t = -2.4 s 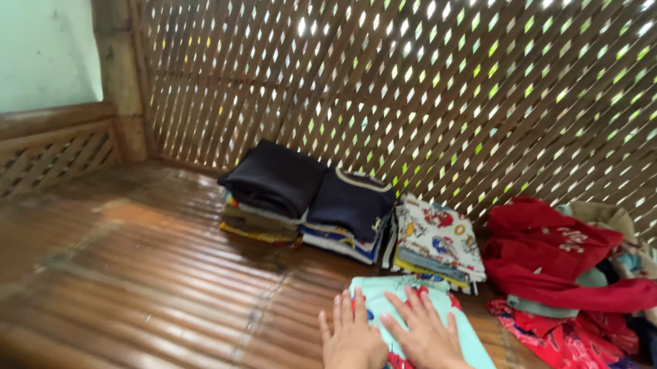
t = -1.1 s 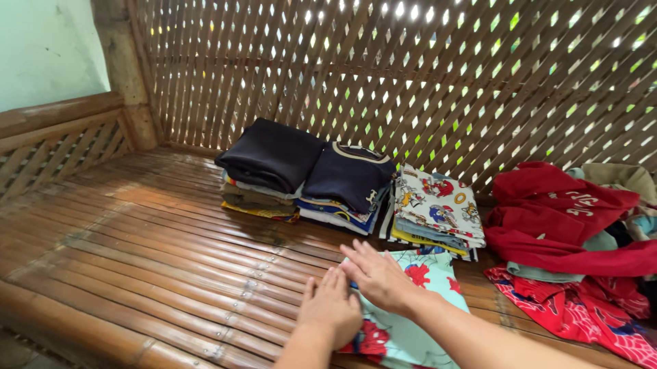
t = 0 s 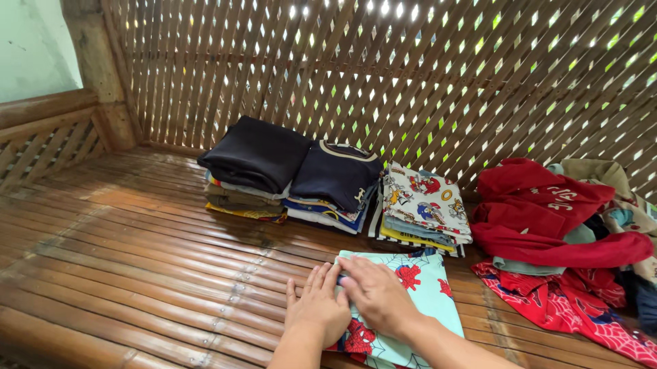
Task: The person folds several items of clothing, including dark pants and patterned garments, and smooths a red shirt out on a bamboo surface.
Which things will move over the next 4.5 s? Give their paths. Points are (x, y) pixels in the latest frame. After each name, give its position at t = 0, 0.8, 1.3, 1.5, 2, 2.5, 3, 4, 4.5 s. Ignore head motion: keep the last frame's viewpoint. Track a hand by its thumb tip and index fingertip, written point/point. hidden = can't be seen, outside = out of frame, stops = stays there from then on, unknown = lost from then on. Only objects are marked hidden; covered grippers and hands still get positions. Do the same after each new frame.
mint Spider-Man print garment: (406, 307) (406, 307) (406, 307) (406, 307) (406, 307) (406, 307) (395, 298) (291, 134) (229, 144)
left hand: (343, 292)/(333, 263) (345, 300)/(330, 267) (343, 293)/(333, 264) (345, 302)/(331, 268) (343, 293)/(332, 265) (340, 296)/(330, 266) (345, 295)/(325, 267) (295, 267)/(275, 241) (285, 261)/(267, 235)
right hand: (348, 283)/(343, 261) (336, 282)/(336, 258) (400, 270)/(404, 249) (335, 273)/(336, 251) (430, 296)/(434, 272) (365, 309)/(363, 281) (420, 283)/(430, 280) (331, 113)/(316, 118) (279, 160)/(278, 164)

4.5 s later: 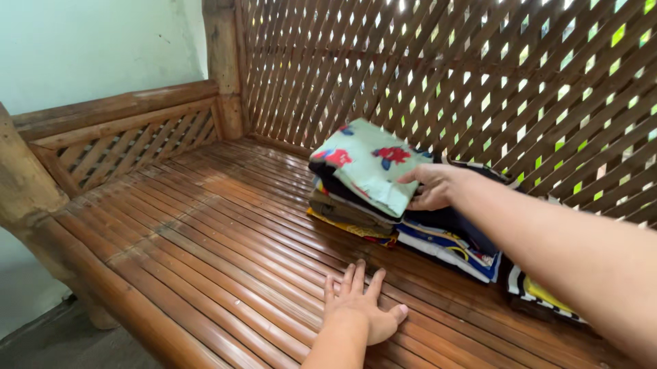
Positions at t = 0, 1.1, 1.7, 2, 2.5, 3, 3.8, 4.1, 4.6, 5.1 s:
mint Spider-Man print garment: (372, 164) (418, 163) stops
left hand: (406, 310)/(379, 268) (374, 316)/(346, 283) (499, 325)/(447, 288) outside/(641, 220) outside (641, 109)/(612, 118) outside/(594, 33) outside/(496, 31) (340, 39)/(350, 59) (379, 69)/(385, 7)
right hand: (397, 180)/(391, 182) (433, 226)/(425, 219) outside/(652, 261) outside outside outside (645, 120)/(541, 146) (503, 102)/(446, 129) (608, 42)/(544, 31) (616, 85)/(575, 53)

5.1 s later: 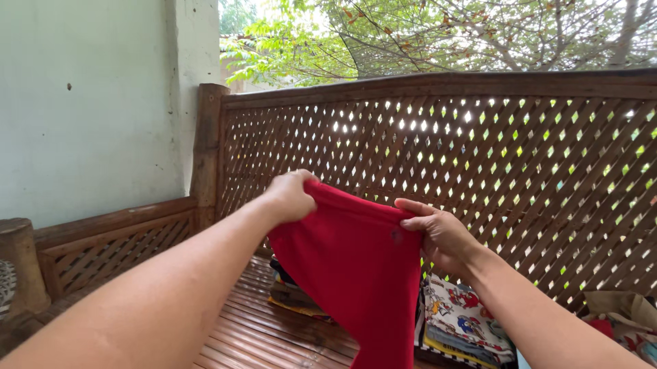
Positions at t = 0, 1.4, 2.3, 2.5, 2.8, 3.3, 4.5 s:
plain red pants: (359, 266) (372, 306) (338, 280) (337, 284) (333, 289) (351, 289) (370, 306)
left hand: (311, 207)/(314, 177) (376, 236)/(380, 235) (362, 199)/(363, 213) (363, 196)/(361, 199) (370, 209)/(368, 204) (372, 209)/(368, 200) (392, 222)/(396, 217)
right hand: (406, 217)/(396, 201) (381, 224)/(373, 217) (364, 325)/(370, 289) (377, 313)/(375, 285) (378, 286)/(364, 272) (404, 278)/(390, 266) (372, 272)/(385, 260)

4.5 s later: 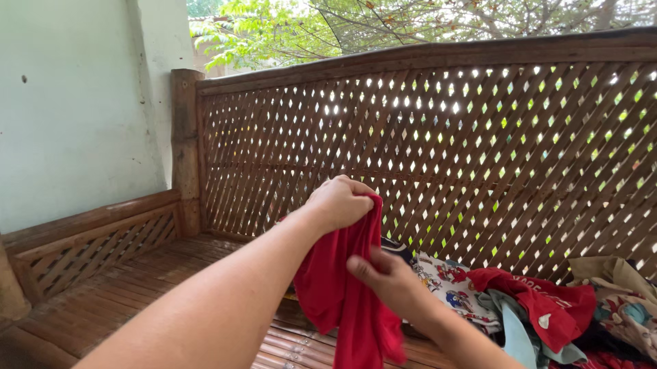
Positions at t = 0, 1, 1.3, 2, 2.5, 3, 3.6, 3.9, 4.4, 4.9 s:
plain red pants: (349, 287) (371, 248) (390, 312) outside outside outside outside outside outside outside
red shirt with white lettering: (539, 302) (539, 302) (539, 302) (539, 302) (539, 302) (539, 302) (539, 302) (539, 302) (539, 302) (545, 290)
pale blue-grey garment: (516, 330) (516, 330) (516, 330) (516, 330) (516, 330) (516, 330) (516, 330) (516, 330) (516, 330) (554, 316)
red spider-web print garment: (611, 362) (611, 362) (611, 362) (611, 362) (611, 362) (611, 362) (611, 362) (611, 362) (611, 362) outside
left hand: (370, 201)/(376, 196) (271, 202)/(276, 202) (317, 239)/(312, 236) (384, 368)/(378, 343) (414, 362)/(405, 333) (332, 359)/(328, 337) (342, 316)/(339, 325) (323, 278)/(322, 284) (296, 317)/(273, 315) (341, 355)/(336, 327)
right hand: (353, 253)/(366, 240) (465, 208)/(453, 199) (511, 267)/(495, 268) outside/(414, 364) outside/(493, 350) (492, 368)/(493, 351) outside/(382, 361) outside/(502, 365) outside (573, 347)/(577, 342)

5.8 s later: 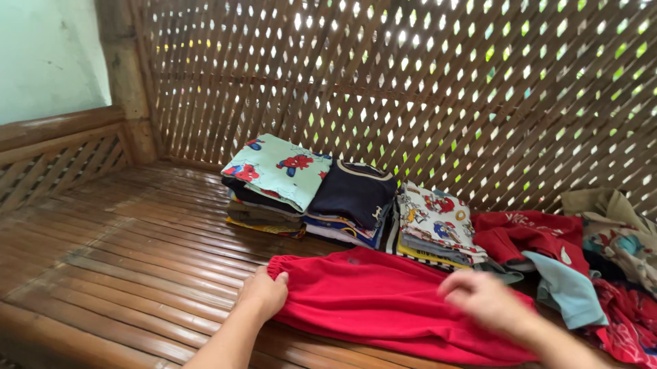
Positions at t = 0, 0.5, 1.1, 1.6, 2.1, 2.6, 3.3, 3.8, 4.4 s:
plain red pants: (395, 305) (402, 307) (405, 309) (411, 307) (403, 306) stops
left hand: (284, 277)/(264, 269) (280, 279)/(267, 273) (278, 261)/(263, 273) (281, 275)/(262, 274) (400, 297)/(390, 284) (340, 292)/(322, 264) (343, 302)/(314, 262) (430, 317)/(419, 291) (337, 296)/(307, 267)
right hand: (452, 297)/(445, 295) (433, 346)/(434, 340) (381, 294)/(378, 283) (415, 309)/(423, 276) (425, 330)/(425, 292) (423, 297)/(425, 269) (455, 305)/(458, 281) (442, 322)/(454, 282) (413, 307)/(427, 272)

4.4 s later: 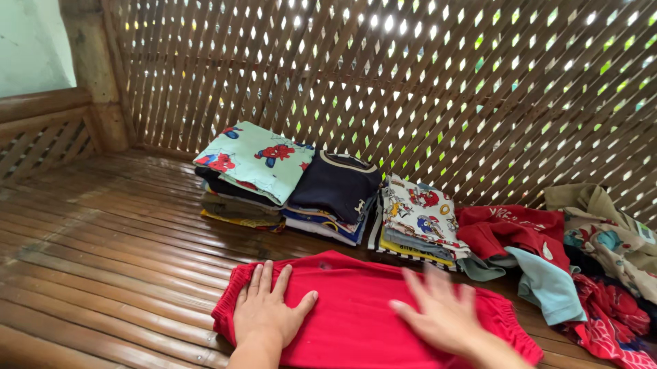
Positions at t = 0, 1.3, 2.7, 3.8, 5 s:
left hand: (315, 295)/(284, 264) (376, 311)/(365, 282) (376, 305)/(367, 277) (333, 315)/(300, 267) (337, 328)/(279, 266)
right hand: (394, 305)/(410, 268) (427, 310)/(429, 280) (416, 311)/(430, 278) (308, 275)/(309, 249) (283, 274)/(282, 255)

